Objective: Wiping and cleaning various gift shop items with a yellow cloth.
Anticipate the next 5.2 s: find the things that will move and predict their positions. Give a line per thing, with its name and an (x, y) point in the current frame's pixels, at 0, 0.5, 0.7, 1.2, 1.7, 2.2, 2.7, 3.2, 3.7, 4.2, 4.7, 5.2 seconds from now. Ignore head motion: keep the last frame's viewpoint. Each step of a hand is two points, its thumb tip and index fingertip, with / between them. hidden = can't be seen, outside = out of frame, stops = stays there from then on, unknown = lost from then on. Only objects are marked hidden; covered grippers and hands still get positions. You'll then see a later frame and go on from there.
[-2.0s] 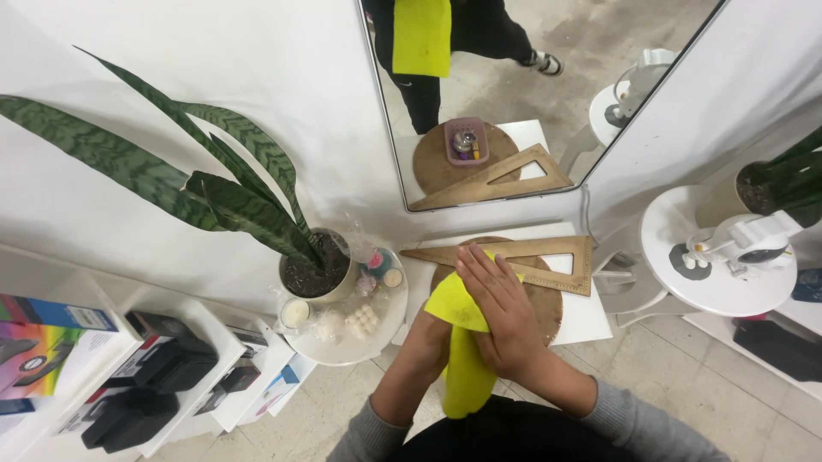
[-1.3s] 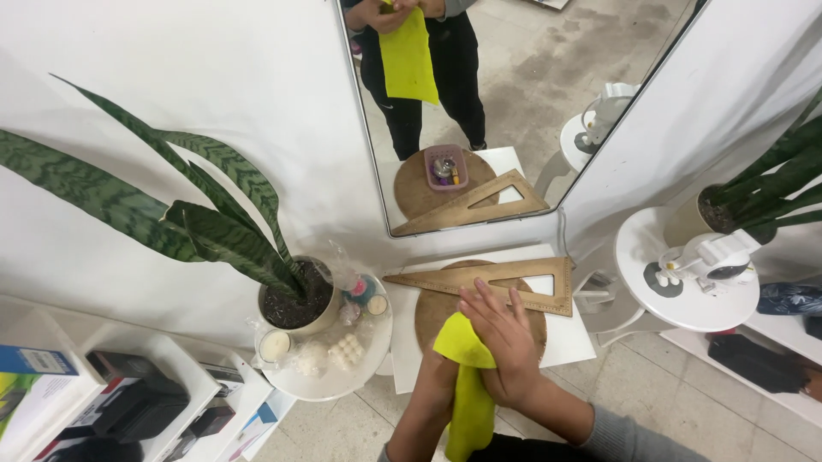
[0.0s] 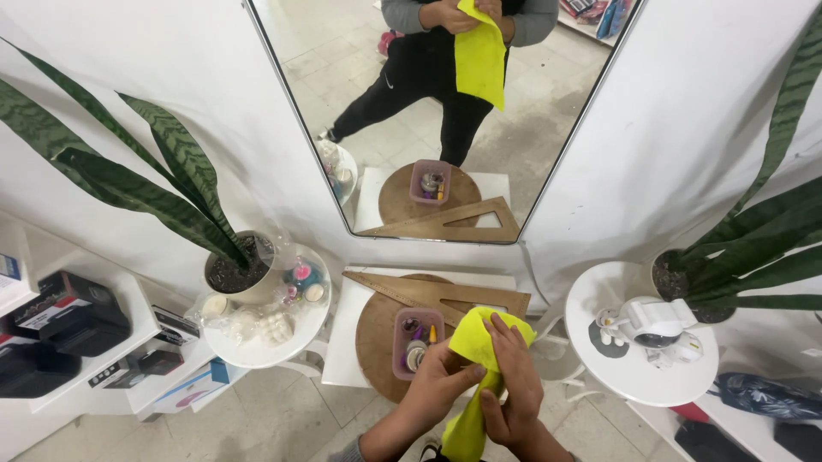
yellow cloth: (477, 366) (468, 377) (463, 377) (466, 386) (449, 403) (448, 412) (463, 392) (455, 406) (478, 393) (483, 400) (483, 409) (492, 385)
left hand: (488, 369)/(492, 351) (480, 369)/(488, 355) (476, 368)/(484, 359) (479, 381)/(484, 360) (467, 385)/(477, 377) (468, 384)/(470, 354) (470, 375)/(477, 365) (462, 382)/(466, 376) (478, 374)/(480, 345) (486, 384)/(487, 354) (484, 378)/(489, 380) (485, 369)/(486, 345)
right hand: (488, 390)/(491, 337) (488, 388)/(486, 337) (483, 387)/(482, 342) (488, 403)/(483, 386) (477, 410)/(470, 362) (475, 424)/(463, 390) (469, 399)/(475, 345) (481, 403)/(463, 373) (499, 393)/(487, 353) (503, 395)/(494, 373) (509, 382)/(496, 358) (526, 393)/(505, 374)

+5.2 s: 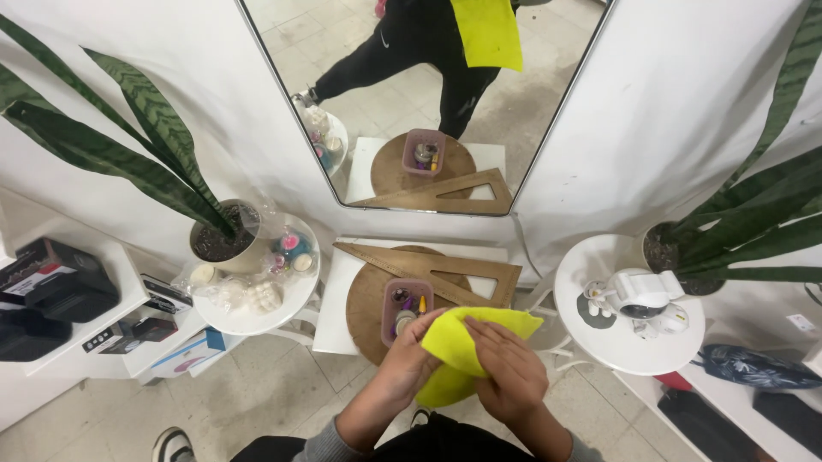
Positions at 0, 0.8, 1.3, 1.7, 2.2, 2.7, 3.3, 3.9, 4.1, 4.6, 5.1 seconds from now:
yellow cloth: (455, 349) (420, 367) (432, 363) (448, 378) (424, 361) (470, 351) (470, 349) (466, 359) (470, 364) (453, 368) (443, 365)
left hand: (455, 336)/(459, 312) (439, 357)/(445, 342) (450, 346)/(454, 344) (458, 351)/(467, 346) (414, 321)/(419, 295) (472, 341)/(472, 318) (480, 335)/(481, 314) (456, 319)/(476, 323) (453, 311)/(475, 315) (454, 342)/(468, 336) (448, 338)/(458, 322)
right hand: (488, 358)/(468, 339) (436, 367)/(432, 344) (445, 365)/(438, 319) (473, 352)/(449, 316) (427, 361)/(410, 328) (489, 341)/(473, 323) (488, 329)/(473, 311) (485, 338)/(467, 313) (491, 345)/(476, 316) (452, 352)/(465, 317) (444, 354)/(449, 315)

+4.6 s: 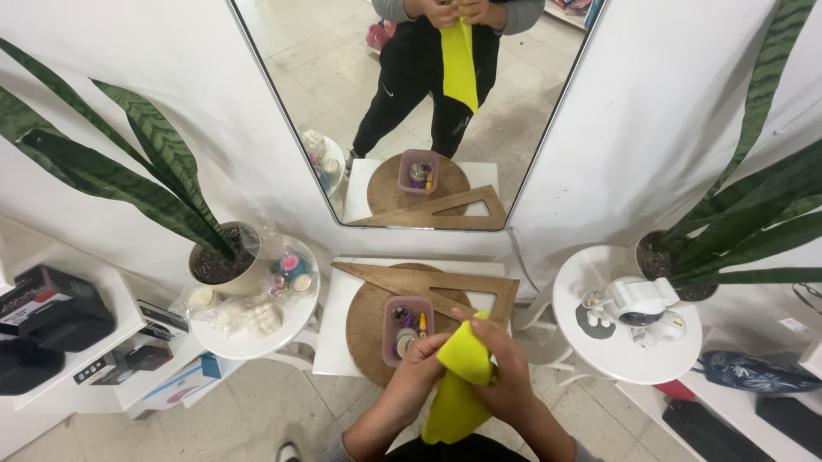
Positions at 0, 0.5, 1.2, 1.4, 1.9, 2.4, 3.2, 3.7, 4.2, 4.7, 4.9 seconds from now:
yellow cloth: (461, 377) (451, 375) (470, 369) (458, 374) (443, 381) (427, 388) (310, 341) (295, 328) (379, 375) (378, 395) (351, 383)
left hand: (459, 354)/(473, 347) (454, 350)/(463, 334) (463, 339)/(470, 354) (445, 344)/(455, 352) (442, 345)/(451, 355) (427, 348)/(437, 354) (344, 339)/(351, 338) (317, 335)/(326, 330) (382, 369)/(396, 365) (386, 399)/(394, 386) (364, 381)/(377, 368)
right hand: (459, 361)/(471, 326) (451, 364)/(455, 325) (471, 357)/(484, 312) (454, 361)/(469, 314) (443, 366)/(460, 318) (423, 370)/(439, 319) (302, 351)/(317, 304) (295, 339)/(311, 297) (376, 370)/(405, 324) (367, 404)/(385, 351) (342, 388)/(360, 336)

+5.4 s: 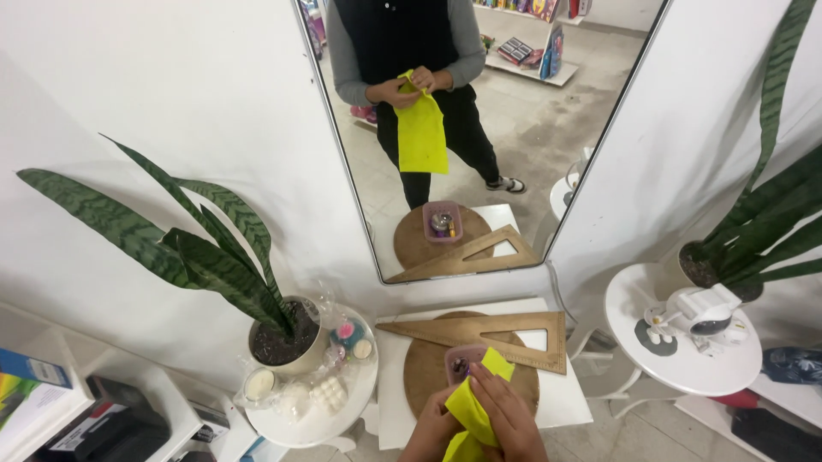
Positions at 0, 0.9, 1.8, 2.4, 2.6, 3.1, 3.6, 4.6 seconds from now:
yellow cloth: (470, 411) (511, 441) (479, 454) (486, 447) (503, 452) (486, 441) (511, 446) (467, 433)
left hand: (475, 410)/(482, 398) (508, 409)/(509, 413) (482, 419)/(488, 409) (482, 404)/(461, 421) (494, 408)/(485, 425) (481, 407)/(490, 410) (509, 408)/(516, 405) (459, 404)/(455, 414)
right hand: (480, 440)/(472, 381) (518, 440)/(507, 387) (492, 423)/(484, 400) (493, 422)/(512, 424) (504, 428)/(528, 428) (499, 417)/(507, 411) (524, 425)/(533, 422) (473, 414)/(476, 401)

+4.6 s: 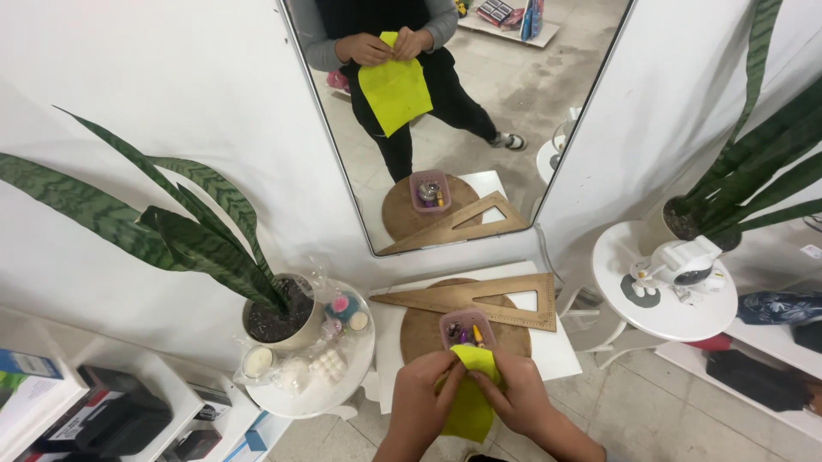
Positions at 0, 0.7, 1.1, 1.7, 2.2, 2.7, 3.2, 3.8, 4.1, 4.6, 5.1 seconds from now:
yellow cloth: (470, 391) (484, 389) (483, 385) (508, 391) (502, 398) (516, 396) (655, 426) outside outside outside outside
small shiny metal trinket: hidden hidden hidden hidden hidden hidden (660, 384) outside outside outside hidden
left hand: (462, 365)/(459, 374) (480, 350)/(490, 351) (482, 353)/(483, 343) (510, 350)/(513, 355) (502, 360)/(507, 352) (515, 363)/(515, 357) (666, 385)/(658, 376) outside outside outside outside
right hand: (475, 373)/(477, 360) (491, 372)/(502, 364) (501, 358)/(502, 353) (520, 368)/(519, 353) (514, 373)/(514, 362) (521, 368)/(516, 344) (684, 392)/(675, 381) outside outside outside outside

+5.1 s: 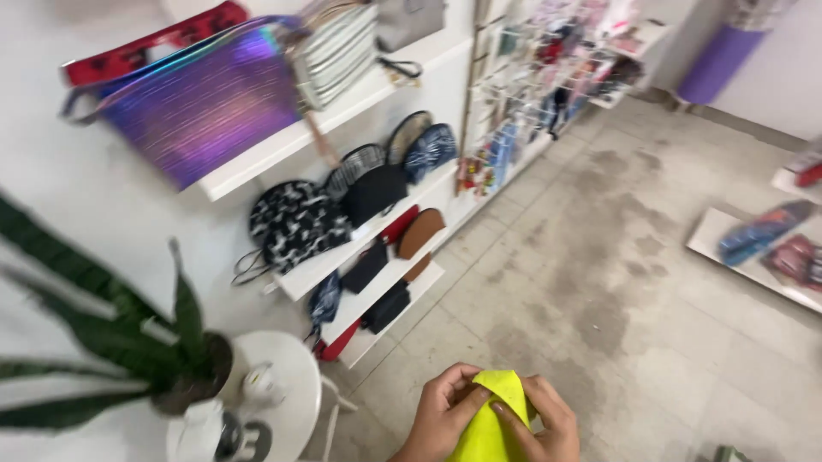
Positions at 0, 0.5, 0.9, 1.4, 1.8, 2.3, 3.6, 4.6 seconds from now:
yellow cloth: (492, 421) (541, 393) (542, 376) (555, 341) (645, 229) (646, 234) (773, 93) (744, 46)
left hand: (491, 388)/(491, 383) (560, 355)/(561, 348) (555, 343)/(553, 341) (561, 315)/(559, 313) (651, 217)/(650, 216) (649, 225)/(649, 226) (757, 104)/(756, 105) (741, 46)/(740, 51)
right hand: (495, 402)/(500, 382) (579, 365)/(573, 371) (572, 353)/(580, 343) (573, 322)/(573, 312) (656, 222)/(653, 220) (650, 235)/(651, 230) (775, 88)/(774, 87) (746, 42)/(744, 44)

